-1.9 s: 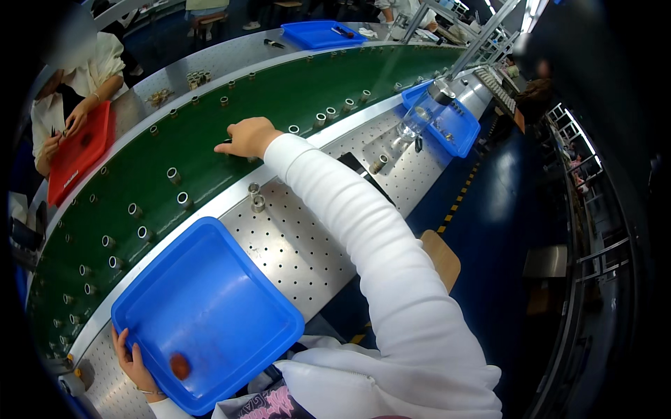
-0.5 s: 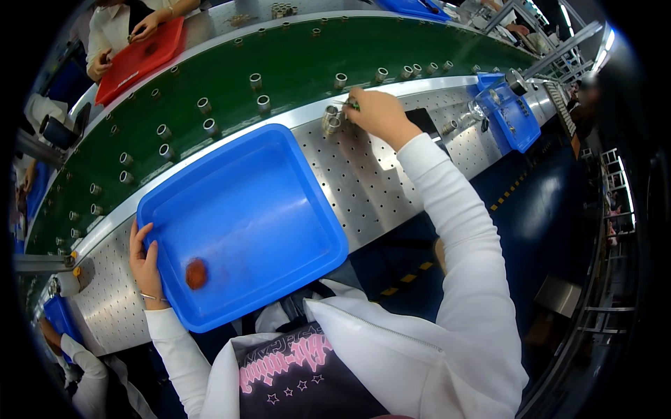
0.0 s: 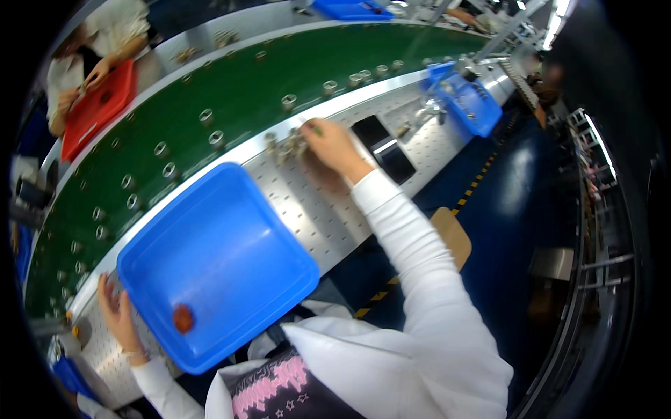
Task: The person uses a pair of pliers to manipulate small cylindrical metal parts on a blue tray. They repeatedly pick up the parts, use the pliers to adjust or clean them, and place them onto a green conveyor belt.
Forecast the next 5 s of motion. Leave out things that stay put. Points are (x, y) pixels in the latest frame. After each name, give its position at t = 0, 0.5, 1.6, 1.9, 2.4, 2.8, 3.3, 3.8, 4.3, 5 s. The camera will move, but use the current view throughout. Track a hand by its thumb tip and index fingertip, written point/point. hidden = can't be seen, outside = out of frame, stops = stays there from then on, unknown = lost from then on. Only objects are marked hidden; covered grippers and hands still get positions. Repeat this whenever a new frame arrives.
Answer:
green-handled snips: (313, 128) (323, 123) (293, 114) (246, 100) (288, 129) (281, 135) (267, 145) (259, 143) (263, 143) (256, 144)
bunch of metal cylinders: (283, 146) (280, 146) (121, 336) (115, 340) stops
bunch of metal cylinders: hidden hidden hidden hidden hidden (181, 136) (219, 111) (154, 127) (86, 342) (110, 367)
left hand: (120, 289)/(105, 271) (282, 158)/(283, 120) (122, 331)/(114, 331) (118, 330)/(96, 319) (140, 183)/(129, 167) (193, 146)/(178, 131) (218, 124)/(218, 111) (159, 140)/(159, 125) (91, 340)/(81, 329) (112, 368)/(104, 359)
right hand: (301, 128)/(303, 129) (313, 120)/(310, 125) (279, 121)/(281, 123) (233, 110)/(237, 107) (274, 132)/(271, 135) (268, 139)/(266, 142) (258, 143)/(257, 145) (256, 143)/(256, 142) (254, 143)/(253, 143) (251, 144)/(250, 141)

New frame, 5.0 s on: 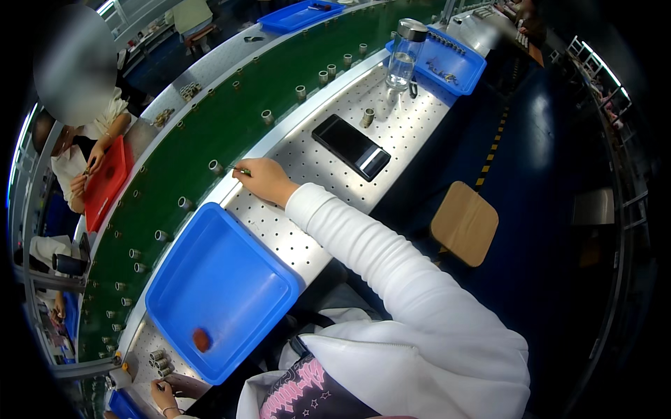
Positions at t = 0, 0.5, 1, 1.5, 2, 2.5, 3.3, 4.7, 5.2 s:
green-handled snips: (243, 172) (253, 162) (275, 140) (273, 147) (195, 176) (144, 233) (196, 304) (213, 294) (215, 292)
metal cylinder with yellow band: hidden hidden (138, 251) (138, 251) (138, 251) (155, 273) (198, 318) (202, 310) (217, 315)
bunch of metal cylinders: (161, 385) (165, 388) (168, 378) (163, 361) (159, 370) stops
left hand: (164, 386)/(156, 380) (170, 392)/(153, 387) (176, 377)/(158, 380) (161, 355)/(144, 347) (157, 342)/(149, 337) (182, 347)/(179, 342) (201, 331)/(184, 311) (197, 323)/(192, 302) (218, 325)/(196, 300)
right hand: (237, 173)/(238, 171) (248, 169)/(246, 168) (263, 152)/(263, 152) (260, 155)/(261, 154) (183, 187)/(185, 188) (146, 236)/(147, 230) (198, 320)/(190, 315) (206, 310)/(210, 308) (211, 310)/(205, 304)

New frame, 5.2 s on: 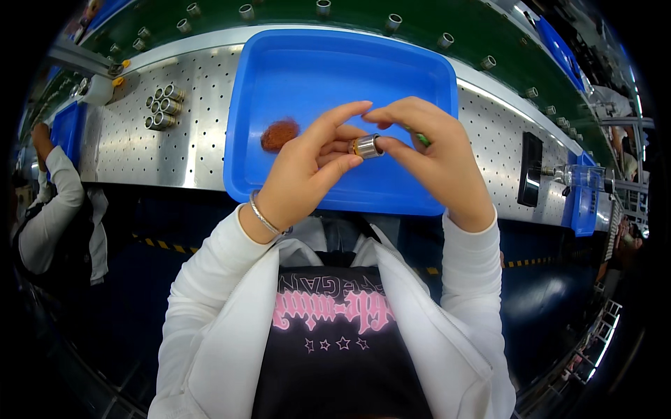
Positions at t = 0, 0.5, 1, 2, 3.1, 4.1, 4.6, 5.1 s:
green-handled snips: (421, 137) (443, 132) (431, 139) (404, 127) (399, 147) (402, 141) (400, 144) (411, 146)
metal cylinder with yellow band: (366, 147) (356, 131) (360, 132) (345, 118) (347, 123) (346, 128) (341, 128) (348, 137)
left hand: (356, 156)/(362, 107) (347, 138)/(354, 111) (355, 143)/(359, 112) (342, 131)/(344, 103) (345, 137)/(343, 105) (338, 134)/(346, 109) (340, 143)/(345, 107) (346, 152)/(359, 115)
right hand: (382, 140)/(381, 125) (401, 136)/(412, 133) (390, 137)/(402, 136) (382, 134)/(389, 113) (375, 147)/(378, 134) (374, 138)/(379, 127) (375, 141)/(377, 125) (388, 137)/(389, 127)

